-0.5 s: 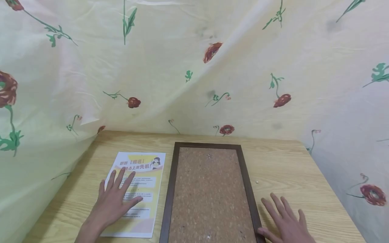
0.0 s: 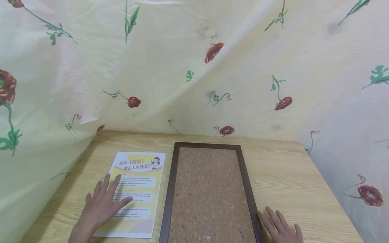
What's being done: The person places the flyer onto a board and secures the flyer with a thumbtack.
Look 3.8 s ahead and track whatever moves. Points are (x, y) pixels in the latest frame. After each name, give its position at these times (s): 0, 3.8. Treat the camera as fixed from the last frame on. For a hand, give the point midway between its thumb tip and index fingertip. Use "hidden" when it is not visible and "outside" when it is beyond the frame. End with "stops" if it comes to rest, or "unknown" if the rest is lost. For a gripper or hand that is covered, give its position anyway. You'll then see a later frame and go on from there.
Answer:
left hand: (131, 186) (100, 189)

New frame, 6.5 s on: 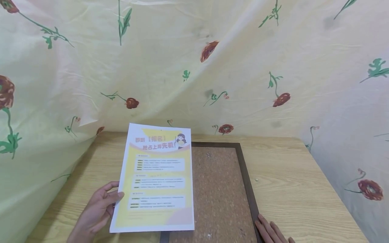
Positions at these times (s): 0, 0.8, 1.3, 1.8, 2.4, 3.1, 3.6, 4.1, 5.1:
yellow and white printed flyer: (156, 175) (172, 179) (182, 181) (188, 181) (194, 183) (203, 185) (207, 187) (210, 189) (211, 190)
left hand: (130, 190) (146, 194) (157, 196) (164, 196) (171, 198) (181, 200) (185, 198) (188, 199) (191, 199)

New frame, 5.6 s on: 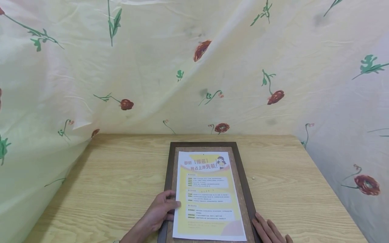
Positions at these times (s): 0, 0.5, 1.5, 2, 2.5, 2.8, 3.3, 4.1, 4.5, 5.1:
left hand: (187, 198) (184, 196) (169, 195) (163, 198) (166, 203) (176, 213) (181, 226) (183, 228) stops

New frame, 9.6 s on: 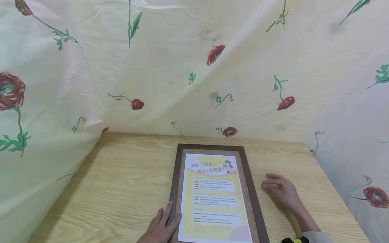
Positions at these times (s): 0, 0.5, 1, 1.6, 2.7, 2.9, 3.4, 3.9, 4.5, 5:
small metal thumbtack: (262, 184) (261, 180) (253, 172) (241, 163) (222, 155) (219, 154) (215, 152) (213, 150) stops
right hand: (269, 185) (268, 181) (261, 173) (248, 164) (228, 155) (226, 154) (222, 153) (220, 150) stops

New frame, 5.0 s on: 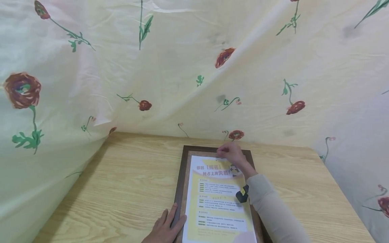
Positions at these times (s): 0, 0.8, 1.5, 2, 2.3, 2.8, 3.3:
right hand: (224, 152) (222, 158) (222, 159) (223, 158) (223, 158) (226, 155) (239, 158)

